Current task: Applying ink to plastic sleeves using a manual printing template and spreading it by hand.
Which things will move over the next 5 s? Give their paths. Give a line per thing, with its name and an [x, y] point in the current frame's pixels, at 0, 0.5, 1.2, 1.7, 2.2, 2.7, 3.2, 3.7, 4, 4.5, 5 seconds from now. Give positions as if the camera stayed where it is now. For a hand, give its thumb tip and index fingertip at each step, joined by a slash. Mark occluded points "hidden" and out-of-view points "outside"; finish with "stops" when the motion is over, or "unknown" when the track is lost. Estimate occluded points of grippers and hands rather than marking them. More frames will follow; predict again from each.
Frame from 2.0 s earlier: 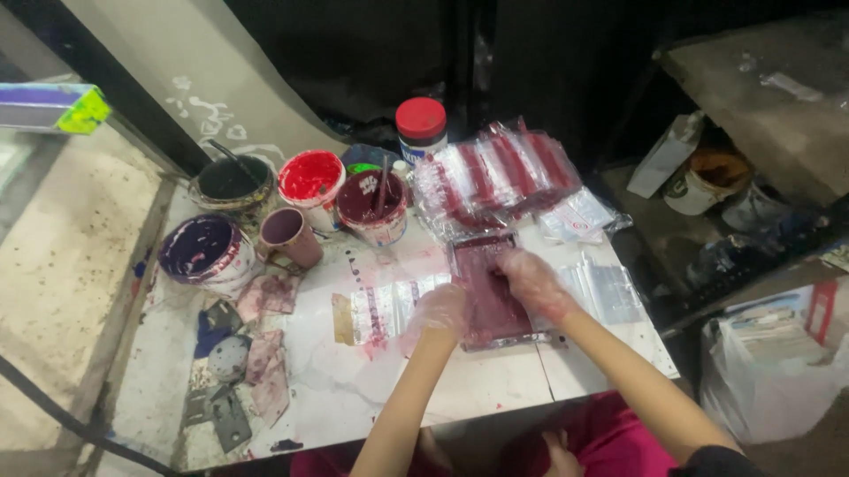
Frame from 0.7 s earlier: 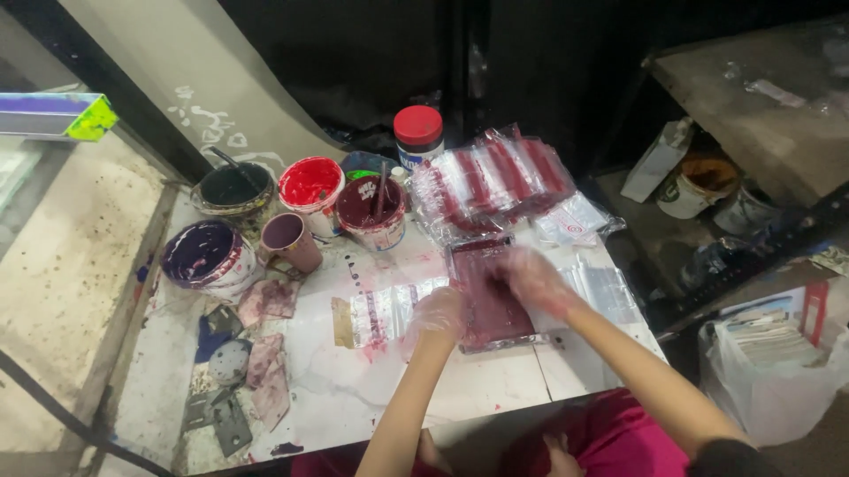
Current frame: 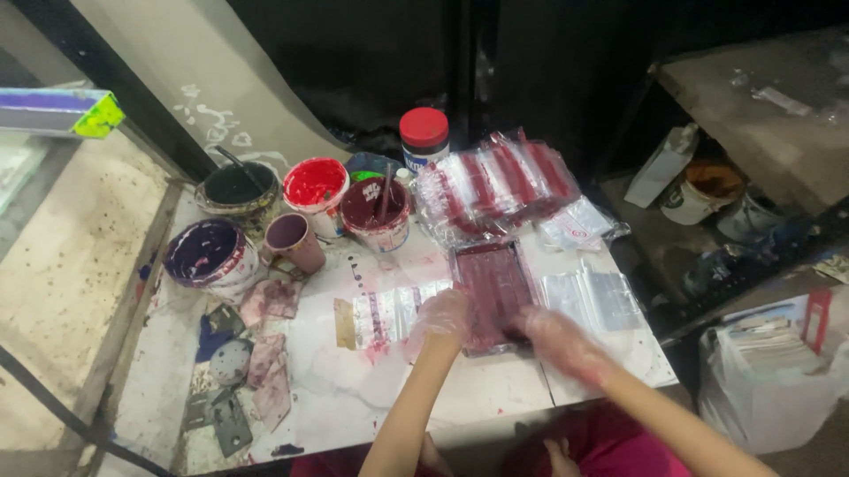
small orange squeegee: [515, 333] [491, 285] [485, 264] [506, 326] [506, 292] [514, 327] [483, 279] [486, 262] [493, 290] [479, 260] [506, 335]
left hand: [459, 313]/[457, 313] [459, 309]/[453, 309] [457, 332]/[452, 323] [454, 299]/[452, 306] [464, 309]/[453, 316] [459, 306]/[451, 320] [453, 306]/[447, 320] [449, 303]/[447, 319] [451, 300]/[450, 317] [461, 292]/[456, 314] [460, 319]/[456, 318]
right hand: [526, 334]/[508, 326] [499, 283]/[486, 282] [488, 264]/[483, 263] [514, 321]/[500, 318] [518, 291]/[507, 294] [509, 326]/[515, 332] [486, 277]/[477, 274] [488, 266]/[481, 263] [486, 279]/[477, 285] [483, 257]/[476, 261] [525, 325]/[505, 324]

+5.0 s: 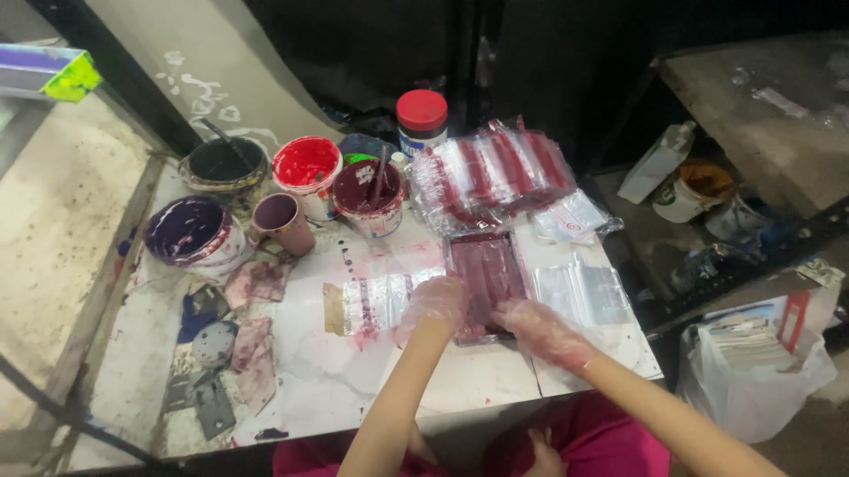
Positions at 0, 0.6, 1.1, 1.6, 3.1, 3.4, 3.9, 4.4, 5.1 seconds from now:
small orange squeegee: [497, 325] [492, 284] [482, 245] [503, 329] [497, 315] [500, 271] [515, 305] [510, 319] [501, 299]
right hand: [517, 315]/[497, 314] [502, 282]/[489, 281] [490, 250]/[481, 257] [518, 321]/[503, 319] [507, 311]/[499, 311] [502, 273]/[490, 278] [523, 307]/[511, 304] [505, 320]/[516, 328] [513, 303]/[509, 305]

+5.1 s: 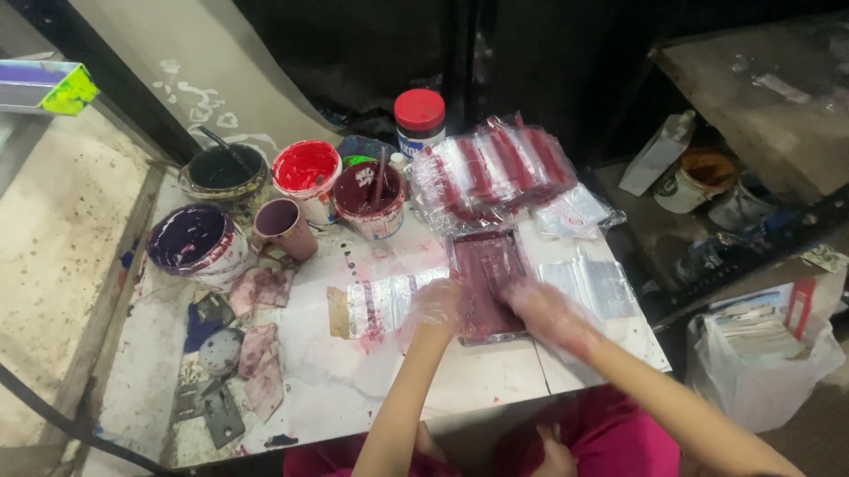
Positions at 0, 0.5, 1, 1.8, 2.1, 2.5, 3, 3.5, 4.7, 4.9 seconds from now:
small orange squeegee: [504, 298] [485, 249] [492, 287] [490, 267] [481, 265] [493, 305] [512, 307] [503, 328] [490, 255] [500, 300]
left hand: [455, 307]/[453, 307] [452, 304]/[452, 307] [454, 303]/[454, 302] [452, 300]/[454, 311] [448, 291]/[452, 305] [457, 294]/[453, 303] [450, 289]/[450, 299] [457, 299]/[454, 304] [456, 293]/[454, 297] [453, 292]/[454, 303]
right hand: [516, 302]/[512, 304] [490, 247]/[480, 248] [501, 280]/[490, 284] [498, 268]/[488, 272] [494, 268]/[480, 266] [506, 292]/[491, 291] [522, 306]/[511, 304] [509, 326]/[508, 329] [493, 255]/[479, 250] [512, 300]/[499, 298]

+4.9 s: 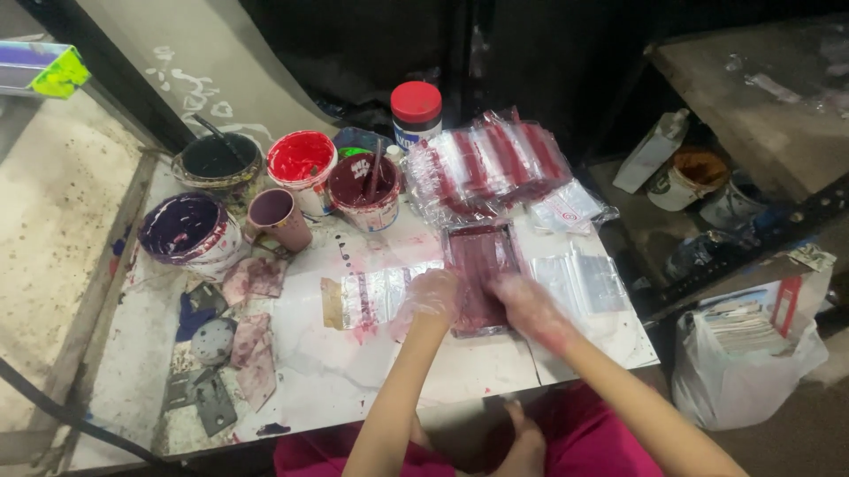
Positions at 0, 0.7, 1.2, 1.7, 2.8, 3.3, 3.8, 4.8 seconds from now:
small screen printing frame with maroon ink: [483, 280] [481, 277] [485, 280] [488, 281] [495, 263] [408, 287] [240, 349] [233, 347]
small orange squeegee: [492, 290] [485, 273] [501, 326] [275, 388] stops
strip of clear plastic sleeves: [393, 295] [393, 295] [393, 295] [393, 295] [393, 295] [393, 295] [393, 295] [414, 292]
left hand: [446, 283]/[447, 293] [439, 282]/[443, 292] [452, 316]/[447, 305] [423, 333]/[428, 309] [436, 319]/[429, 340] [365, 392]/[363, 385] unknown
right hand: [505, 291]/[492, 290] [489, 273]/[479, 270] [503, 336]/[501, 324] [543, 280]/[544, 275] [525, 288]/[526, 297] [456, 294]/[460, 310] [274, 335]/[289, 333] [489, 257]/[483, 260]

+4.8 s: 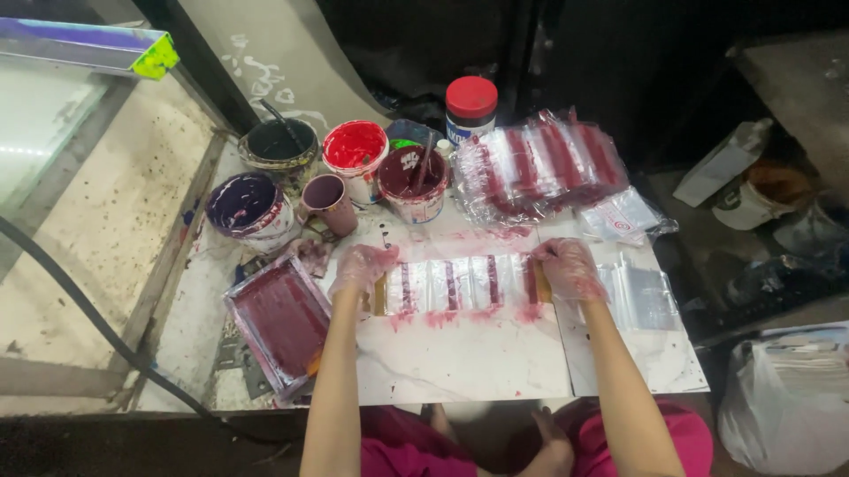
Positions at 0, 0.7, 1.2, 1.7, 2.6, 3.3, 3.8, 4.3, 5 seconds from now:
strip of clear plastic sleeves: [458, 284] [465, 274] [537, 157] [531, 153] [544, 157] stops
strip of clear plastic sleeves: [637, 297] [637, 297] [637, 297] [637, 297] [632, 290] [632, 295] [637, 289] [630, 284] [615, 287]
left hand: [396, 246]/[391, 255] [375, 230]/[386, 236] [452, 155]/[442, 164] [461, 136]/[453, 147] [643, 286]/[626, 278] [644, 291]/[621, 300] [629, 285]/[619, 295] [623, 277]/[611, 297] [596, 295]/[601, 293]
right hand: [536, 257]/[529, 259] [551, 247]/[545, 247] [619, 136]/[617, 144] [611, 114]/[604, 117] [731, 300]/[703, 269] [745, 307]/[708, 272] [699, 272]/[678, 264] [637, 275]/[633, 280] [618, 284]/[617, 291]

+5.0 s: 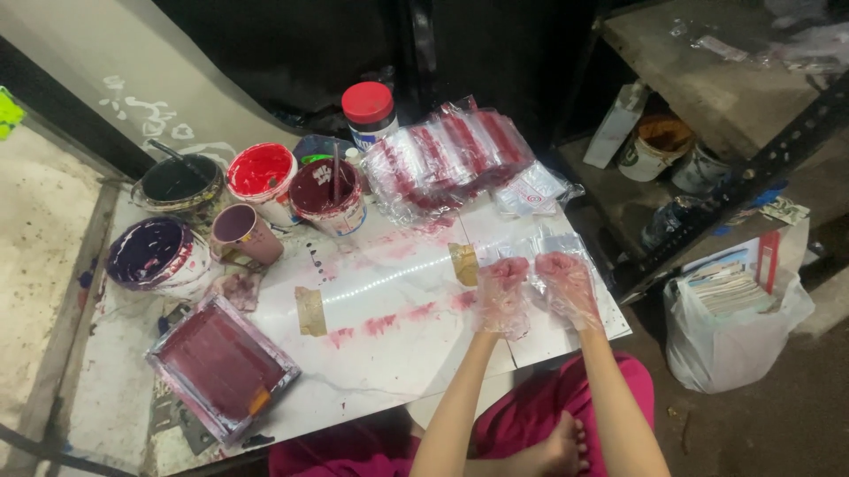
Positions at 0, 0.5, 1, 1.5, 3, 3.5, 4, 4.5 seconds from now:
strip of clear plastic sleeves: [531, 262] [533, 265] [491, 274] [435, 289] [417, 290] [398, 295] [392, 294] [391, 292]
left hand: [525, 272]/[528, 270] [506, 268]/[511, 276] [451, 284]/[456, 276] [358, 281]/[379, 298] [384, 279]/[391, 278] [344, 292]/[327, 312] [309, 295]/[300, 317] [299, 291]/[298, 306]
right hand: [531, 259]/[533, 266] [576, 236]/[565, 247] [522, 252]/[529, 241] [524, 279]/[509, 273] [454, 296]/[455, 275] [457, 297]/[457, 280] [461, 290]/[459, 274] [465, 278]/[464, 269]

